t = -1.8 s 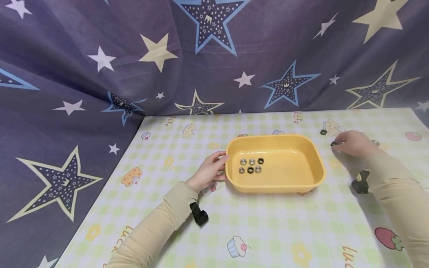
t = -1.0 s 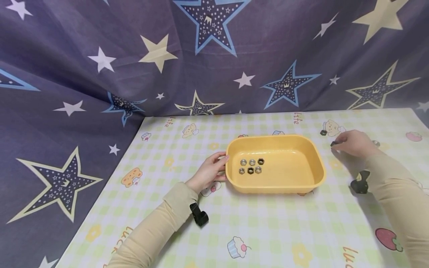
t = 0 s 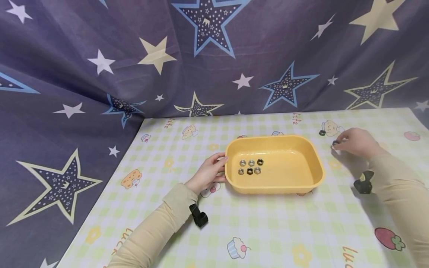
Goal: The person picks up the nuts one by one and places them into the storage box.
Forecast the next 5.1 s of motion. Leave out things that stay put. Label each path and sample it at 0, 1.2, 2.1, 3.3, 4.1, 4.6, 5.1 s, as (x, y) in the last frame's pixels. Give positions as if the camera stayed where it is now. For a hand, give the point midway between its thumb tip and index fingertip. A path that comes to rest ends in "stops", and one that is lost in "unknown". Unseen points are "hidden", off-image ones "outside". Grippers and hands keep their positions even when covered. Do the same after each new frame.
black hex nut: (335, 143) (337, 138) (330, 131) (305, 124) (278, 131) (270, 139) (265, 149)
right hand: (329, 144) (329, 139) (322, 132) (297, 125) (272, 132) (264, 141) (259, 150)

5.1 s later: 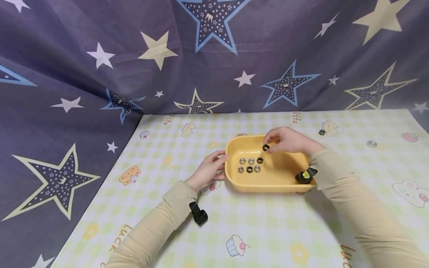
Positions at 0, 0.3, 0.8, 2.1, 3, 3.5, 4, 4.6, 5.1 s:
black hex nut: (266, 147) (266, 151) (268, 158) stops
right hand: (260, 148) (260, 153) (263, 159) (265, 160) (264, 160) (261, 156) (261, 150) (274, 143) (291, 141)

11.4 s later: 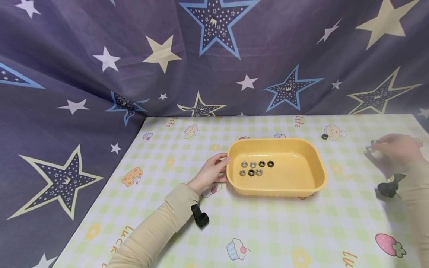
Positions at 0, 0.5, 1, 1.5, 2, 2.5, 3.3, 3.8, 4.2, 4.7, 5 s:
silver hex nut: (373, 142) (371, 138) (368, 135) (365, 130) (357, 129) (341, 128) (310, 125) (287, 126) (273, 130) (269, 138) (266, 148)
right hand: (368, 144) (367, 138) (362, 133) (358, 129) (349, 128) (333, 127) (305, 127) (281, 128) (267, 132) (263, 142) (261, 150)

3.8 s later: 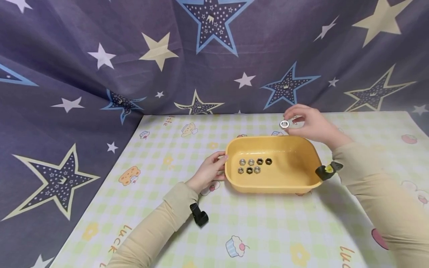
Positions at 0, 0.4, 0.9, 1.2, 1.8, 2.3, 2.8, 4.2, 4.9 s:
silver hex nut: (284, 124) (271, 128) (266, 136) (264, 147) (262, 158) (264, 165) (265, 169) stops
right hand: (278, 126) (265, 130) (260, 140) (259, 148) (258, 160) (261, 166) (263, 168) (265, 170) (261, 168)

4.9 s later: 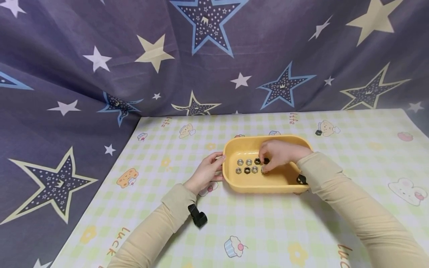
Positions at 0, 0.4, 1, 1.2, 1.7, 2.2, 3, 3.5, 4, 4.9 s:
right hand: (258, 167) (256, 160) (261, 149) (264, 144) (280, 140) (292, 138) (310, 131) (318, 128) (315, 132) (312, 134)

